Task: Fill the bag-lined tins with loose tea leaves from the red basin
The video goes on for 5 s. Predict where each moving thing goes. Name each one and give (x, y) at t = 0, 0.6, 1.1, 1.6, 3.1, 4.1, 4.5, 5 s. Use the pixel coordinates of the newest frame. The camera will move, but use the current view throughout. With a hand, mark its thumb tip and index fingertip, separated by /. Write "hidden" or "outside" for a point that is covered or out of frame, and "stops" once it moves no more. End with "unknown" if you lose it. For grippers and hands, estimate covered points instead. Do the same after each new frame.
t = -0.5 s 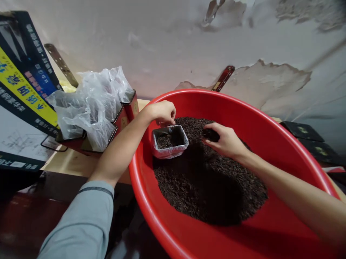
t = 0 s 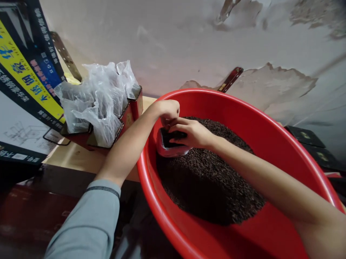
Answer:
left hand: (172, 122)/(176, 124) (182, 140)/(186, 142) (180, 134)/(182, 136) (184, 105)/(181, 107) (174, 138)/(178, 139) (151, 121)/(170, 124) (170, 138)/(172, 140) (181, 140)/(182, 139)
right hand: (172, 139)/(169, 134) (201, 143)/(203, 134) (204, 145)/(202, 140) (179, 135)/(173, 127) (206, 160)/(208, 160) (174, 134)/(172, 130) (195, 128)/(195, 128) (204, 167)/(202, 147)

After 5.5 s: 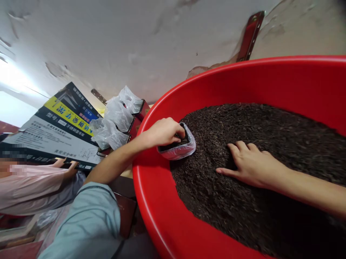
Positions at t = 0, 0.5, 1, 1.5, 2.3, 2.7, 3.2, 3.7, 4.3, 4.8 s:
left hand: (176, 139)/(182, 139) (170, 139)/(178, 140) (145, 141)/(151, 139) (152, 140)/(157, 137) (173, 138)/(177, 138) (169, 129)/(177, 129) (150, 136)/(156, 130) (165, 136)/(173, 136) (173, 129)/(182, 131) (156, 129)/(164, 129)
right hand: (217, 165)/(227, 151) (223, 166)/(228, 155) (202, 138)/(201, 132) (161, 146)/(162, 135) (229, 161)/(227, 147) (217, 165)/(210, 146) (200, 139)/(195, 136) (185, 129)/(184, 129) (211, 146)/(213, 151) (178, 128)/(181, 128)

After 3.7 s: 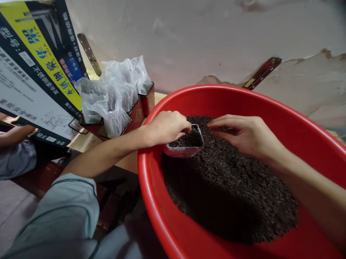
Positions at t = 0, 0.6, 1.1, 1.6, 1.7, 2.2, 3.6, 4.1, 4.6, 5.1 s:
bag-lined red tea tin: (184, 142) (184, 142) (184, 142) (184, 142) (184, 142) (183, 140) (181, 148) (175, 145) (177, 141) (178, 143)
left hand: (181, 131)/(187, 134) (188, 127)/(195, 132) (176, 121)/(182, 124) (182, 139)/(179, 142) (183, 136)/(181, 135) (180, 128)/(178, 137) (195, 137)/(198, 140) (173, 151)/(188, 115) (165, 143)/(193, 117) (177, 143)/(196, 139)
right hand: (210, 132)/(205, 131) (219, 153)/(215, 157) (201, 129)/(201, 129) (213, 142)/(210, 144) (209, 134)/(206, 135) (196, 128)/(193, 139) (179, 132)/(181, 127) (177, 140)/(179, 140) (179, 142)/(181, 141) (182, 154)/(181, 151)

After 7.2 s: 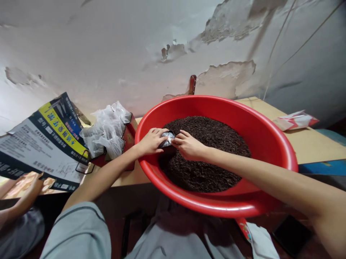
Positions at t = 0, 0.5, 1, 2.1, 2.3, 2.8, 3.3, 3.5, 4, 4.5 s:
left hand: (163, 151)/(169, 140) (175, 145)/(175, 144) (176, 150)/(175, 147) (162, 155)/(169, 146) (161, 152)/(166, 145) (161, 153)/(162, 149) (168, 152)/(171, 144) (169, 152)/(171, 145) (168, 151)/(167, 145) (165, 153)/(164, 149)
right hand: (178, 151)/(172, 149) (247, 106)/(235, 100) (194, 147)/(192, 145) (172, 150)/(174, 150) (177, 148)/(173, 149) (173, 149)/(173, 149) (175, 150)/(175, 148) (174, 149)/(174, 147) (173, 149)/(169, 144) (170, 154)/(170, 152)

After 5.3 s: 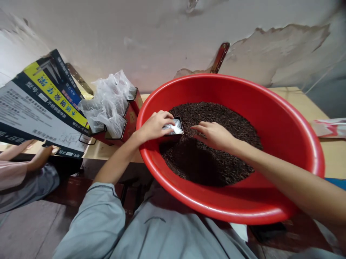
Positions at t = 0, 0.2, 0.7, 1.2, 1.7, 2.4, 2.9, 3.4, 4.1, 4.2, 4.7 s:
black tin lid with gold emblem: hidden hidden hidden hidden hidden hidden hidden (125, 149) (124, 148) (125, 145) (139, 121)
left hand: (173, 129)/(174, 126) (176, 139)/(179, 132) (172, 137)/(176, 133) (171, 136)/(176, 128) (168, 137)/(172, 127) (166, 140)/(169, 122) (165, 139)/(169, 124) (102, 139)/(114, 142) (96, 157)/(105, 151) unknown
right hand: (194, 134)/(191, 128) (188, 141)/(184, 133) (183, 140)/(181, 134) (179, 134)/(180, 134) (174, 131)/(175, 124) (173, 131)/(174, 127) (175, 133)/(175, 128) (182, 140)/(178, 131) (188, 136)/(184, 130) (188, 137)/(184, 130) (190, 134)/(187, 128)

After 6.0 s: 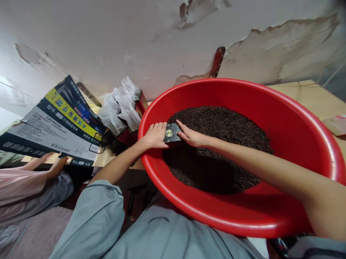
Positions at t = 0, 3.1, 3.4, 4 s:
bag-lined red tea tin: (172, 137) (339, 127) stops
black tin lid with gold emblem: (171, 133) outside stops
left hand: (168, 146)/(167, 123) (137, 135)/(142, 131) unknown
right hand: (176, 133)/(175, 120) (206, 123)/(205, 107) (183, 124)/(186, 112) (186, 127)/(185, 121)

